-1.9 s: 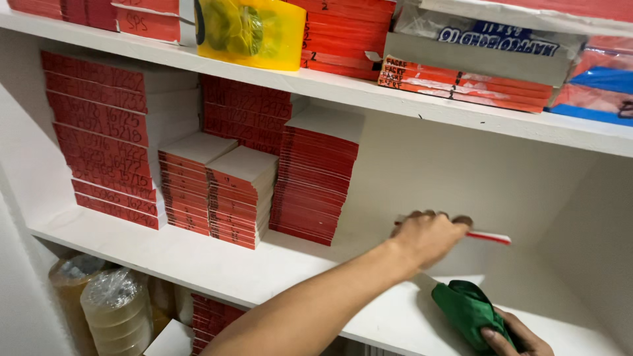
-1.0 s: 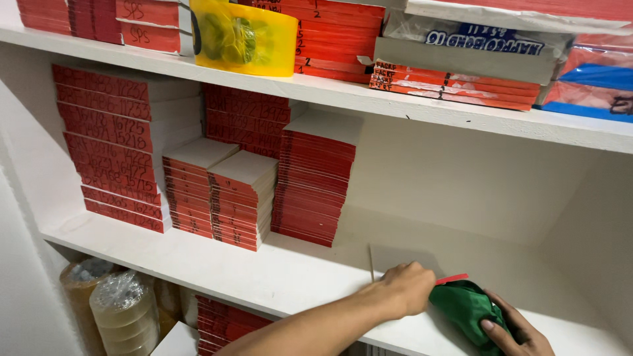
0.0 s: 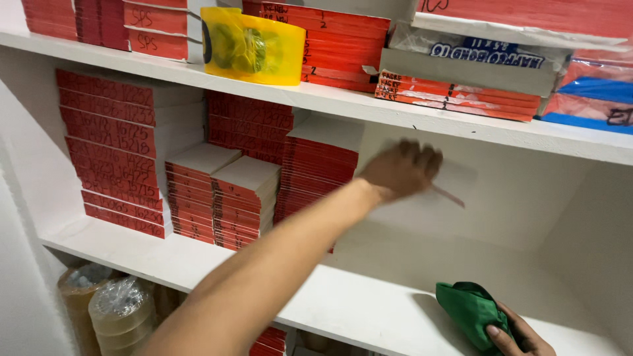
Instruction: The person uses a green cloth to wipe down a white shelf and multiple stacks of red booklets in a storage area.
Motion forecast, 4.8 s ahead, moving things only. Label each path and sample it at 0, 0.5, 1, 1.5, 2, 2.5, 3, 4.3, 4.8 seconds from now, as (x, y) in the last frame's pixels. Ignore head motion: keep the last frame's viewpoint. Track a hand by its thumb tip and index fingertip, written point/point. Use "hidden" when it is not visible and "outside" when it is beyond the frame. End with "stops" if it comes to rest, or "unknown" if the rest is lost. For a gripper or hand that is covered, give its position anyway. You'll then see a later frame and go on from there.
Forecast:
green cloth: (473, 313) (480, 313) (477, 317) (484, 316) (490, 313) (490, 312) (486, 313) hidden (506, 322)
white booklet with red spine: (430, 198) (426, 256) (424, 243) (443, 219) (333, 154) (328, 139) (325, 134) stops
left hand: (432, 162)/(445, 151) (417, 218)/(433, 221) (385, 219)/(400, 215) (426, 193)/(445, 179) (317, 174)/(339, 142) (319, 150)/(308, 131) (331, 156)/(339, 149) (374, 189)/(372, 154) (409, 281)/(418, 247)
right hand: (490, 333)/(494, 309) (501, 335)/(503, 310) (498, 331)/(501, 312) (508, 332)/(512, 315) (517, 334)/(517, 315) (518, 334)/(514, 317) (510, 332)/(511, 312) unknown

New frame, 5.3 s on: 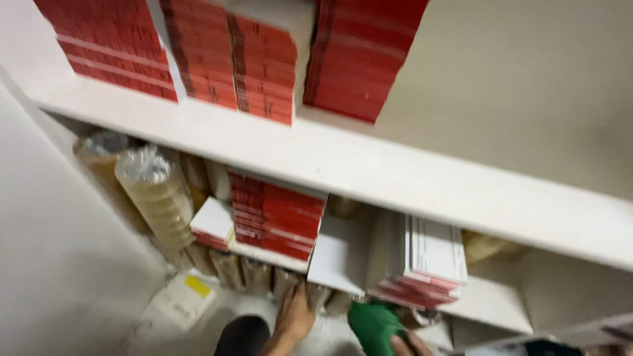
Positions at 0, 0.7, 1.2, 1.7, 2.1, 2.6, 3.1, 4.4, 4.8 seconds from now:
green cloth: (378, 329) (347, 352) (324, 352) (398, 329) (491, 300) (505, 171) (417, 172) (470, 140) (445, 175)
white booklet with red spine: (339, 255) (342, 249) (344, 293) (464, 285) (464, 196) (451, 189) (481, 187) (450, 192) (466, 193)
left hand: (313, 303)/(305, 280) (323, 266)/(314, 272) (336, 283)/(334, 275) (394, 237)/(396, 219) (413, 171)/(407, 158) (421, 178)/(410, 145) (413, 229)/(413, 135) (418, 240)/(411, 151) (414, 243)/(414, 151)
right hand: (398, 344)/(399, 330) (357, 346)/(352, 351) (330, 344)/(342, 325) unknown

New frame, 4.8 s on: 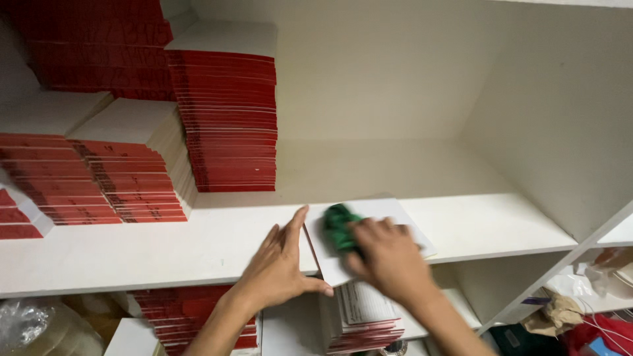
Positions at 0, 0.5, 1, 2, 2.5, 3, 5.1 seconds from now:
green cloth: (341, 228) (456, 213) (459, 214) (364, 222) (361, 192) (436, 195) hidden
white booklet with red spine: (364, 237) (376, 234) (358, 226) (332, 239) (333, 242) (346, 240) (230, 47)
left hand: (333, 303)/(307, 216) (326, 258)/(344, 253) (306, 203)/(300, 199) (282, 228)/(286, 229) (284, 228)/(287, 229) (309, 246)/(301, 231) (267, 77)/(260, 50)
right hand: (350, 262)/(353, 235) (464, 221)/(462, 214) (470, 220)/(464, 210) (359, 252)/(361, 228) (358, 216)/(367, 201) (435, 216)/(447, 198) unknown

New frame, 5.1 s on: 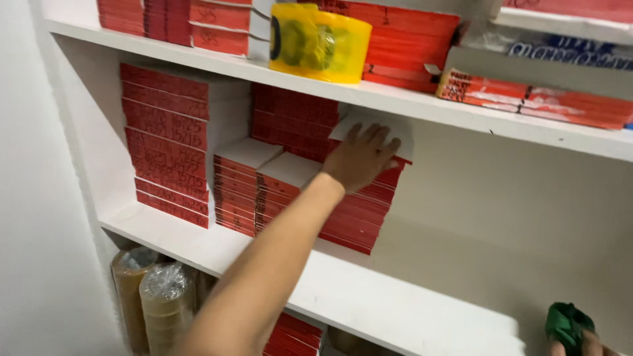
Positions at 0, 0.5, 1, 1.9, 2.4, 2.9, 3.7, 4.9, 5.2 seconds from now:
green cloth: hidden hidden (563, 327) outside outside outside outside (393, 313) (449, 337)
white booklet with red spine: hidden hidden hidden outside outside outside (438, 330) (448, 338) (430, 335)
left hand: (398, 166)/(398, 146) (385, 149)/(382, 149) (395, 178)/(384, 156) outside outside outside (386, 282)/(388, 274) outside/(392, 283) outside/(394, 283)

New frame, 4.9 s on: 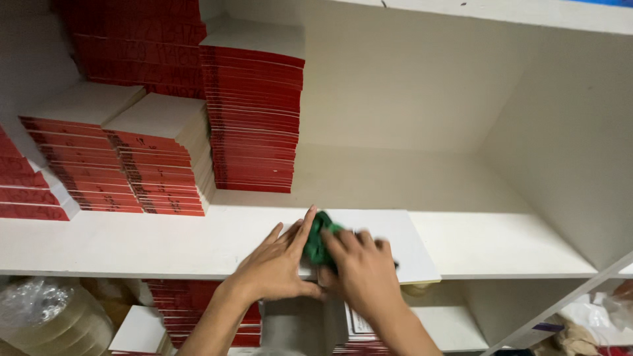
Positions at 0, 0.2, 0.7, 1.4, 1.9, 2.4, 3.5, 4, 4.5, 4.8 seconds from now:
green cloth: (322, 240) (376, 244) (322, 218) (344, 247) (444, 228) (482, 234) (380, 200) (323, 213) (404, 232) (320, 219)
white booklet with red spine: (376, 244) (358, 247) (379, 245) (378, 244) (374, 247) (419, 244) (353, 248) (355, 251) (356, 244) (372, 240)
left hand: (326, 306)/(315, 212) (329, 308)/(317, 212) (329, 308)/(314, 206) (331, 306)/(327, 221) (326, 289)/(348, 273) (364, 216)/(340, 237) (297, 231)/(301, 226) (298, 232)/(303, 236) (301, 231)/(304, 226) (299, 232)/(307, 224)
right hand: (327, 274)/(330, 237) (377, 280)/(389, 251) (320, 250)/(329, 227) (347, 284)/(357, 252) (436, 250)/(458, 242) (474, 248)/(484, 238) (382, 221)/(383, 211) (329, 237)/(339, 224) (400, 259)/(405, 240) (327, 240)/(325, 233)

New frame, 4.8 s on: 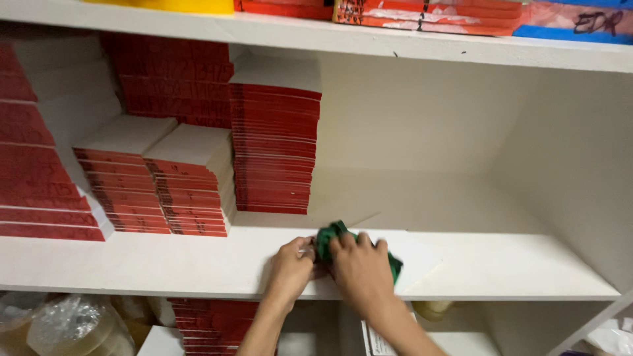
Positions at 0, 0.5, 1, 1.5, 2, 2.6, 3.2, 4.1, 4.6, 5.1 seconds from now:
green cloth: (334, 242) (435, 227) (448, 230) (483, 225) (478, 227) (462, 227) (454, 227) (408, 236) (408, 236) hidden
white booklet with red spine: (386, 262) (376, 264) (388, 263) (436, 221) (393, 82) (282, 83) (283, 77) (271, 76) stops
left hand: (315, 255)/(323, 247) (330, 251)/(330, 261) (380, 282)/(369, 262) (394, 231)/(412, 215) (376, 79)/(397, 63) (297, 103)/(287, 72) (295, 96)/(300, 88) (252, 242)/(255, 211) (253, 255)/(248, 241) (259, 257)/(253, 250)
right hand: (342, 263)/(340, 256) (428, 248)/(439, 240) (433, 251)/(448, 231) (465, 243)/(480, 224) (462, 240)/(475, 222) (454, 241)/(473, 224) (455, 238)/(474, 221) (421, 215)/(440, 194) (344, 92)/(324, 94) (340, 72)/(317, 94)

